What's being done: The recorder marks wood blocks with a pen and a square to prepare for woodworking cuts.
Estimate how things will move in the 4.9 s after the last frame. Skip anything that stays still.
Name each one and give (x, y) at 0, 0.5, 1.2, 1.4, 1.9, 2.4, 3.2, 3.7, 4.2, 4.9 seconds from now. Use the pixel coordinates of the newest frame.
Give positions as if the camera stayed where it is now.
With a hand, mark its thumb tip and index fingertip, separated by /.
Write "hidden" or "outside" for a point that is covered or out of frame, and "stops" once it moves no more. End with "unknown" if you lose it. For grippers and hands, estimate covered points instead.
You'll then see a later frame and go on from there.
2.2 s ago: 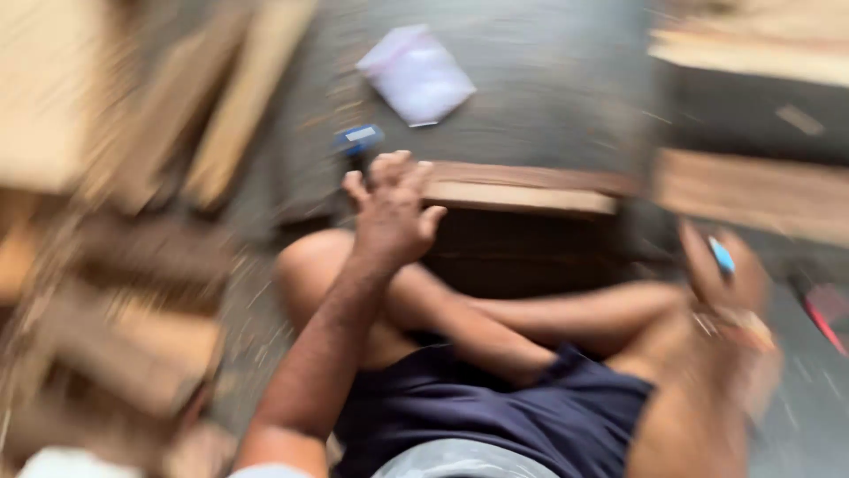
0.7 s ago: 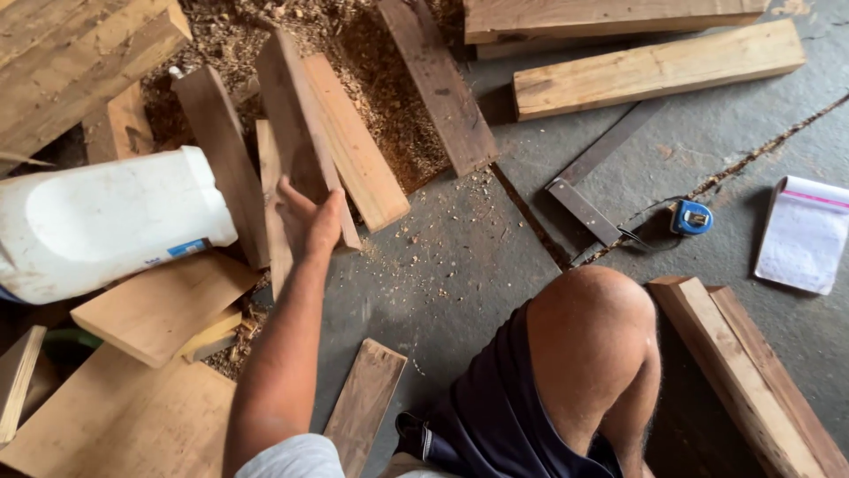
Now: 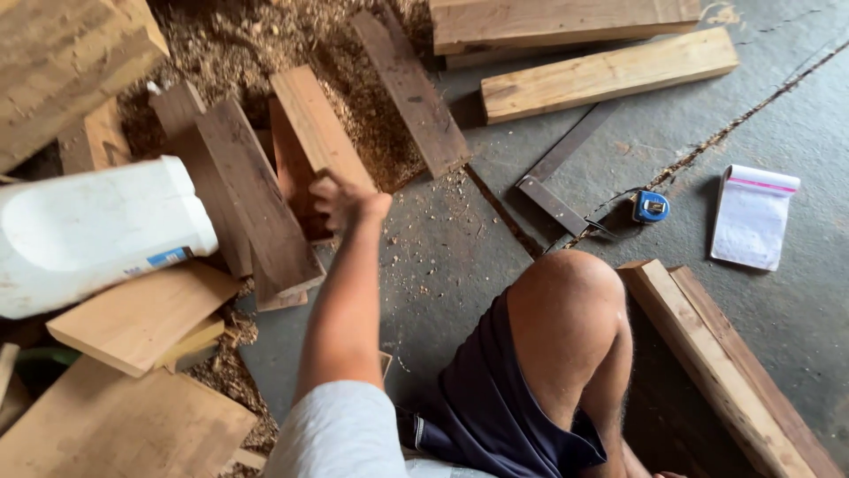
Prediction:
light wood block with a cracked edge: (322, 135) (352, 154) outside outside (696, 477) (669, 439) (643, 429) (662, 447) (649, 432) (623, 420)
blue and white pen: hidden (664, 469) outside outside outside outside outside outside outside outside
left hand: (383, 202)/(321, 171) (292, 268)/(347, 211) outside outside (678, 416)/(666, 359) (699, 437)/(686, 405) (673, 448)/(674, 420) outside/(698, 451) (597, 355)/(600, 354) (639, 372)/(589, 361)

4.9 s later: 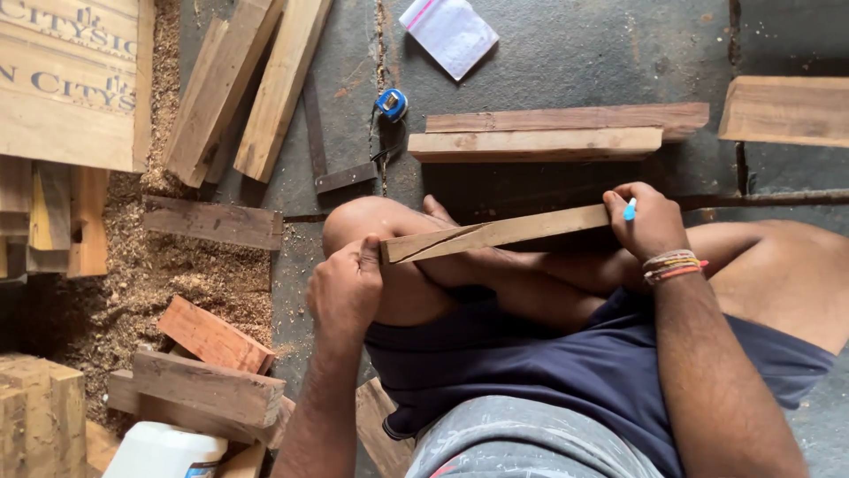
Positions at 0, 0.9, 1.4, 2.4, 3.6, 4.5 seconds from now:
light wood block with a cracked edge: (501, 231) (508, 235) (491, 233) (496, 230) (510, 240) (527, 261)
blue and white pen: (630, 208) (619, 261) (598, 343) (657, 232) (576, 260) (636, 241)
left hand: (371, 234)/(379, 249) (432, 269)/(400, 240) (414, 262)/(387, 239) (419, 260)/(394, 235) (417, 277)/(417, 236) (408, 323)/(452, 291)
right hand: (609, 192)/(618, 192) (589, 237)/(568, 213) (530, 329)/(523, 309) (615, 197)/(602, 187) (546, 260)/(557, 230) (587, 242)/(574, 242)

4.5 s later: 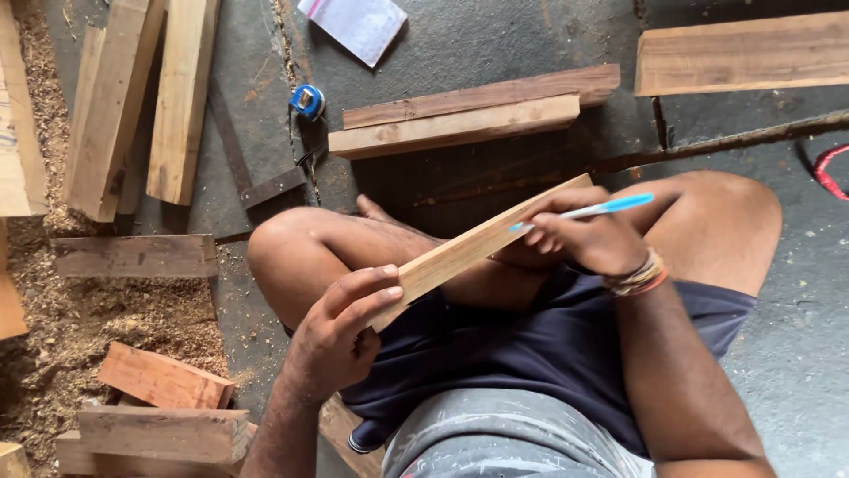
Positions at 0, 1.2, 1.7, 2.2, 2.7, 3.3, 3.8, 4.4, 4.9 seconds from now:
light wood block with a cracked edge: (478, 247) (464, 162) (452, 151) (462, 151) (463, 147) (471, 145) (471, 146) (473, 145) (478, 139)
blue and white pen: (584, 212) (511, 171) (570, 150) (572, 150) (564, 152) (566, 151) stops
left hand: (364, 328)/(400, 291) (334, 171)/(345, 151) (453, 183)/(456, 79) (465, 172)/(471, 85) (472, 175)/(470, 82) (484, 165)/(475, 79) (486, 165)/(474, 83) (482, 164)/(481, 85) (478, 160)/(484, 86)
right hand: (537, 219)/(524, 221) (515, 165)/(503, 146) (528, 162)/(583, 123) (533, 142)/(587, 122) (537, 132)/(577, 120) (545, 131)/(578, 120) (546, 130)/(578, 119) (546, 126)/(582, 112) (545, 124)/(586, 108)

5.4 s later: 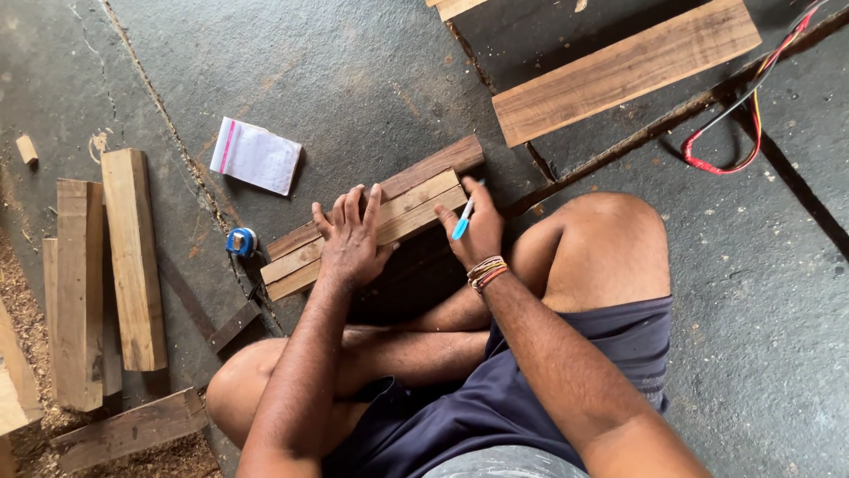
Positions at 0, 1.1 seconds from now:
blue and white pen: (466, 216) (595, 183)
right hand: (435, 207)/(464, 178) (570, 158)/(595, 135)

